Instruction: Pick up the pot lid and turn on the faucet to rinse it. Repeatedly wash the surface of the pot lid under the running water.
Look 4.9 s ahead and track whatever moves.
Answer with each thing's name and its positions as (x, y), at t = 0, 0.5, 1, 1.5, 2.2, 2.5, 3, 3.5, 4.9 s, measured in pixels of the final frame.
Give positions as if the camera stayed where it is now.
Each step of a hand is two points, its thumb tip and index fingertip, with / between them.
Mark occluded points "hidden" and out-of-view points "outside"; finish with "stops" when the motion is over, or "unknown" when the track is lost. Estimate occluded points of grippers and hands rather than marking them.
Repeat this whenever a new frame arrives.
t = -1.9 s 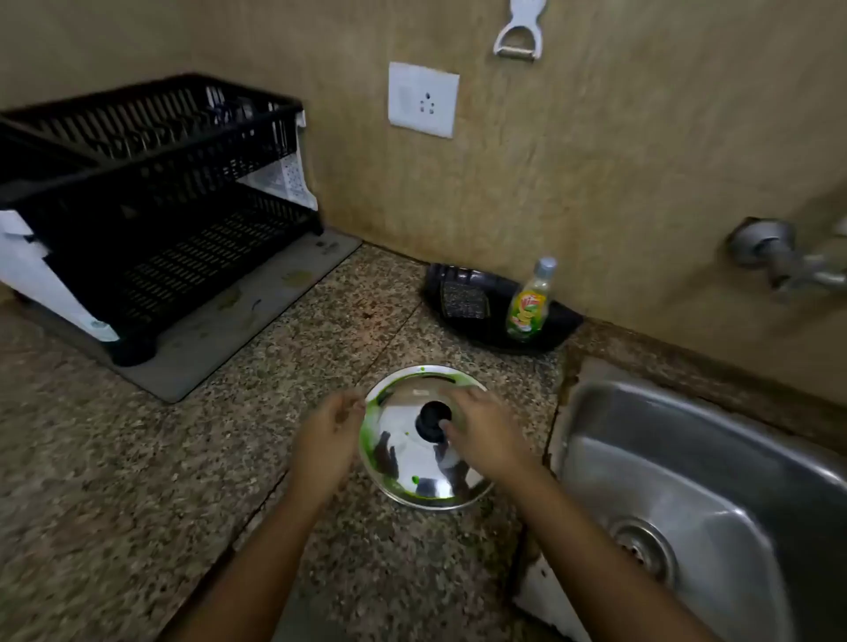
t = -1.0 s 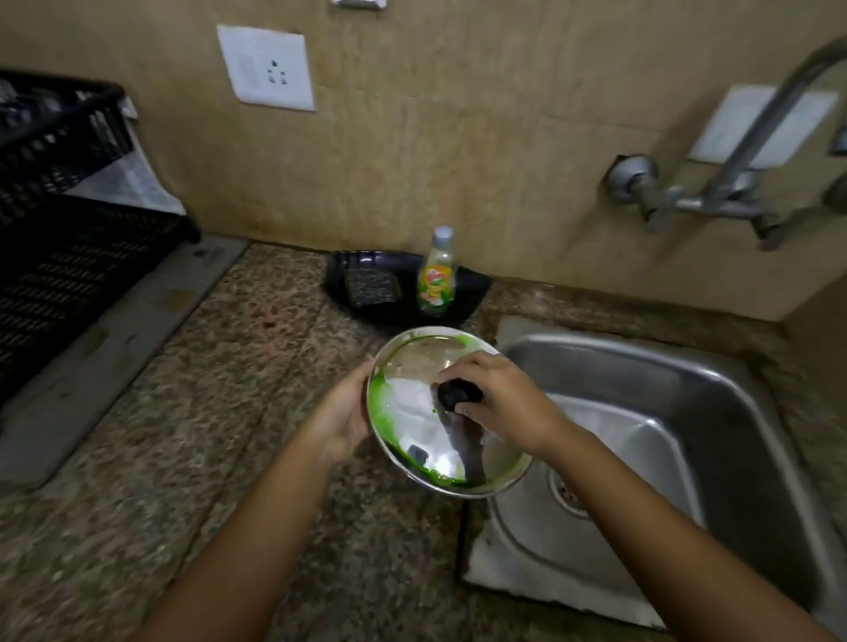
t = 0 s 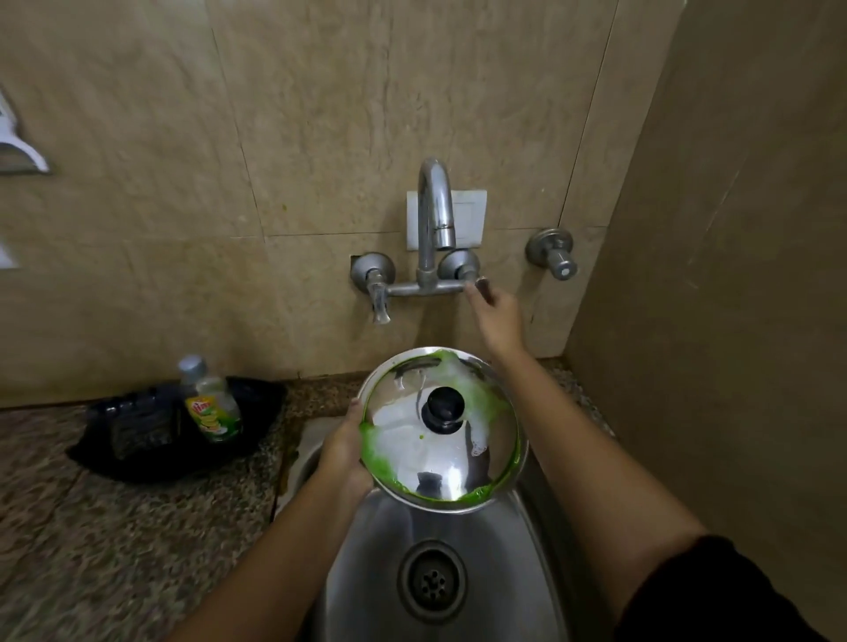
steel pot lid with black knob: (442, 428) (437, 433) (439, 432) (427, 425) (454, 420) (473, 420) (444, 430) (449, 448) (424, 432)
left hand: (361, 396)/(396, 403) (356, 397)/(387, 406) (361, 394)/(385, 405) (349, 395)/(371, 408) (374, 399)/(401, 403) (389, 400)/(413, 396) (369, 393)/(388, 402) (380, 390)/(400, 397) (344, 397)/(376, 412)
right hand: (467, 282)/(466, 305) (481, 278)/(470, 304) (484, 275)/(466, 306) (448, 403)/(438, 366) (395, 444)/(381, 397) (396, 409)/(393, 375) (448, 371)/(437, 346) (383, 388)/(367, 371) (383, 481)/(361, 445)

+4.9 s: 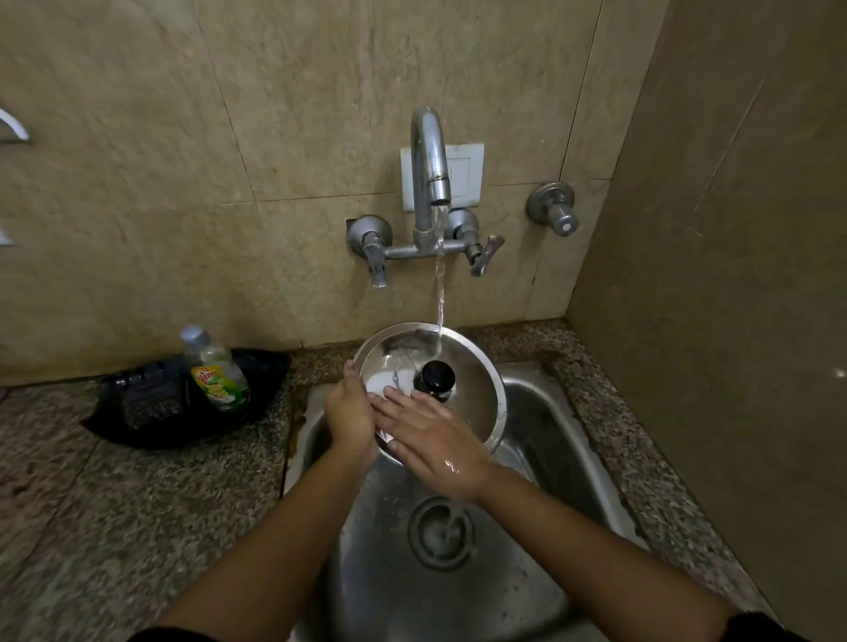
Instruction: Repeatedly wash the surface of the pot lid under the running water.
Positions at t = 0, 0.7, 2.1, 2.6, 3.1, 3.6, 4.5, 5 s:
steel pot lid with black knob: (430, 393) (436, 360) (448, 408) (456, 407) (446, 399) (444, 395) (448, 374) (449, 382)
left hand: (350, 361)/(382, 375) (361, 337)/(383, 355) (372, 383)/(398, 398) (379, 375)/(407, 390) (371, 366)/(399, 385) (365, 361)/(393, 379) (367, 345)/(393, 360) (365, 354)/(389, 368)
right hand: (392, 439)/(369, 407) (458, 413)/(441, 361) (457, 392)/(467, 353) (459, 370)/(474, 328) (460, 369)/(471, 326) (465, 380)/(462, 336) (480, 261)/(474, 298) (441, 386)/(442, 340)

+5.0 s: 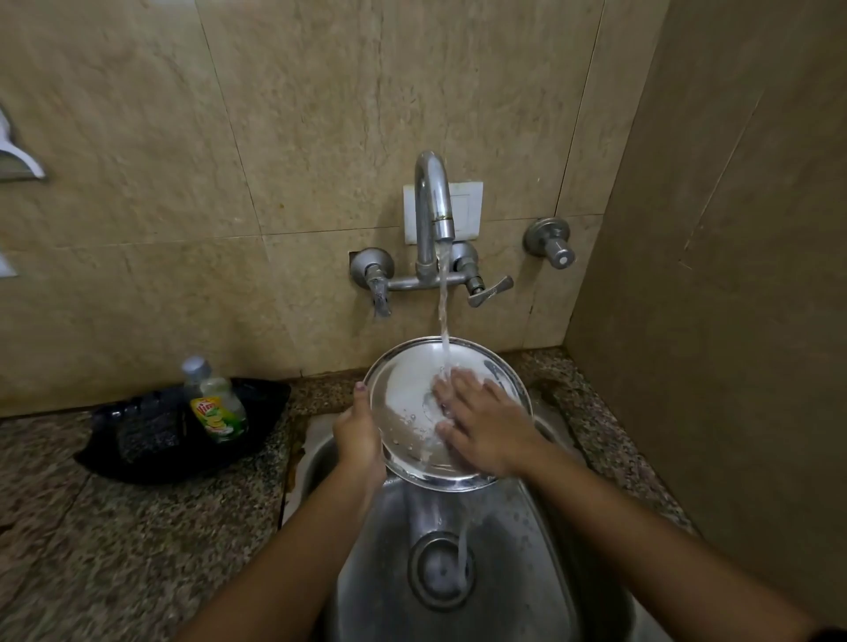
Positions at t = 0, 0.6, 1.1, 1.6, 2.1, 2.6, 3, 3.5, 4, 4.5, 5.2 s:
steel pot lid with black knob: (447, 413) (457, 455) (446, 443) (453, 452) (453, 443) (445, 442) (445, 448) (444, 439) (443, 430) (445, 438) (463, 416)
left hand: (364, 384)/(388, 398) (417, 408)/(416, 400) (407, 387)/(408, 381) (428, 399)/(427, 386) (420, 387)/(425, 380) (413, 380)/(414, 376) (420, 387)/(423, 378) (414, 380)/(413, 378) (406, 377)/(408, 378) (399, 374)/(406, 384) (379, 362)/(402, 380)
right hand: (440, 417)/(440, 370) (405, 354)/(410, 366) (402, 358)/(392, 352) (410, 361)/(399, 358) (390, 372)/(377, 360) (410, 347)/(394, 336) (393, 362)/(406, 365) (407, 351)/(409, 358) (444, 330)/(456, 349) (452, 332)/(467, 355) (385, 392)/(386, 343)

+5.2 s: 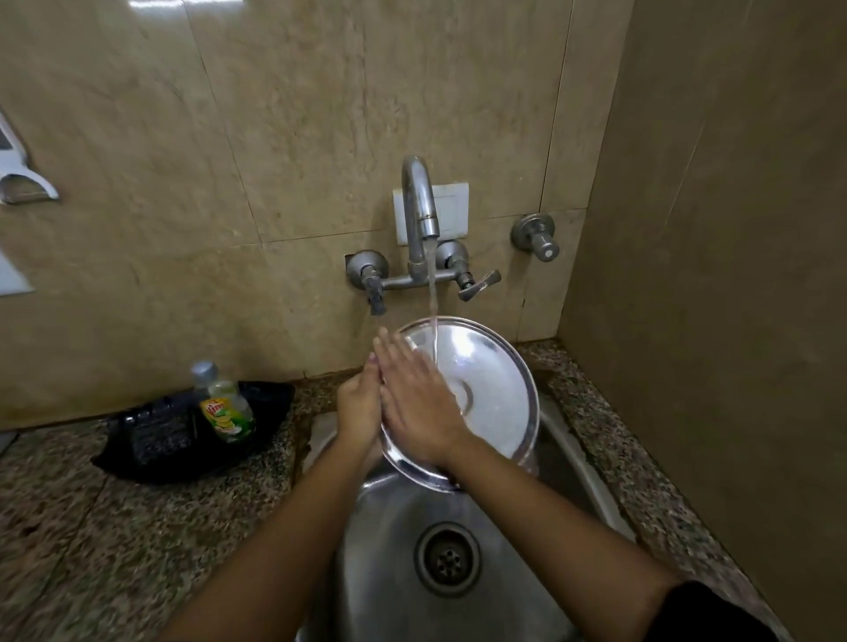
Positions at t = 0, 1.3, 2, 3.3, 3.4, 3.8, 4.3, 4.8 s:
steel pot lid with black knob: (458, 402) (432, 400) (443, 423) (437, 427) (441, 421) (445, 407) (434, 398) (432, 399)
left hand: (377, 355)/(399, 372) (357, 368)/(383, 375) (388, 357)/(400, 375) (409, 351)/(415, 368) (395, 354)/(405, 371) (376, 354)/(397, 370) (363, 353)/(381, 370) (367, 345)/(382, 370)
right hand: (383, 383)/(382, 337) (461, 354)/(452, 358) (424, 345)/(406, 334) (406, 345)/(412, 348) (428, 330)/(431, 338) (443, 326)/(458, 309) (454, 450)/(426, 414) (481, 342)/(473, 329)

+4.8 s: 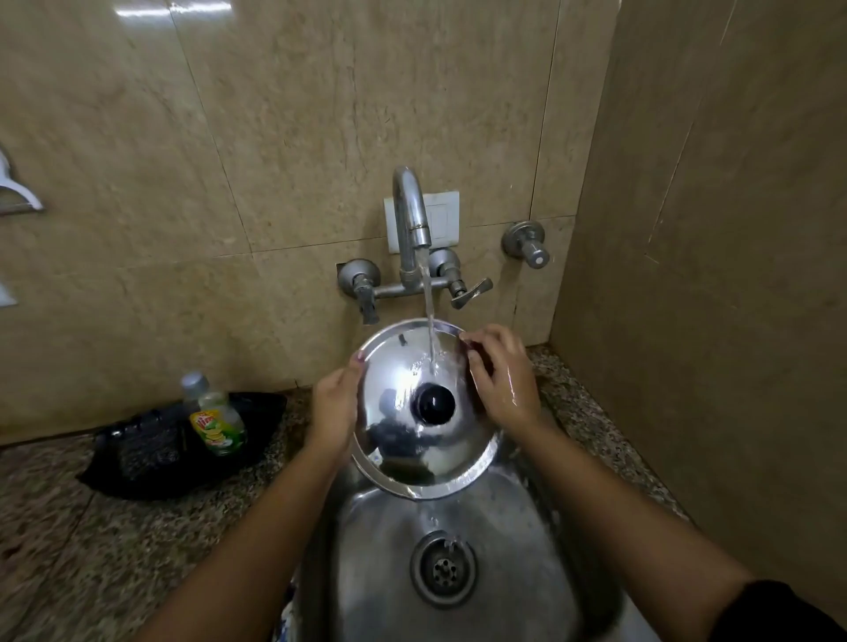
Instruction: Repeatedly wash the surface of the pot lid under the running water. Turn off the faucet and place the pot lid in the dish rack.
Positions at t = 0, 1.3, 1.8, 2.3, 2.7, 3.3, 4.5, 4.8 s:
steel pot lid with black knob: (426, 408) (415, 401) (453, 411) (436, 414) (443, 419) (429, 401) (387, 405) (386, 411)
left hand: (360, 355)/(375, 379) (347, 374)/(360, 388) (364, 375)/(412, 390) (361, 378)/(392, 394) (366, 381)/(397, 392) (368, 384)/(367, 388) (314, 365)/(320, 392) (309, 371)/(321, 389)
right hand: (474, 349)/(466, 336) (466, 402)/(453, 364) (462, 354)/(464, 333) (412, 457)/(401, 402) (376, 416)/(379, 358) (469, 346)/(460, 353) (446, 299)/(451, 301) (456, 307)/(470, 280)

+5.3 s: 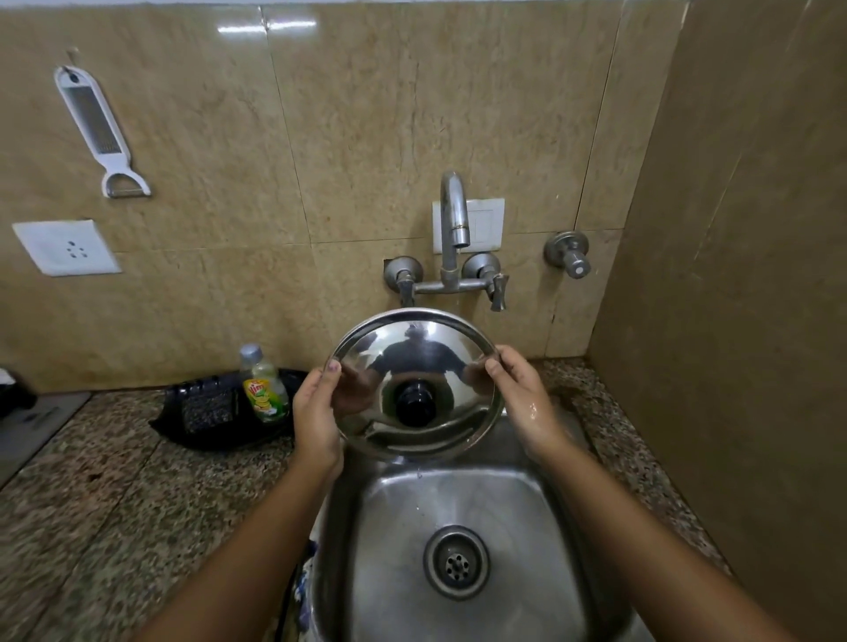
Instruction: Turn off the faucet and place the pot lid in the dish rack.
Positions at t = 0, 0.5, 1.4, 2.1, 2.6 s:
steel pot lid with black knob: (414, 385) (364, 386) outside outside outside
left hand: (339, 365)/(352, 369) (282, 373)/(292, 364) outside outside outside
right hand: (489, 364)/(474, 369) (434, 343)/(418, 348) outside outside outside

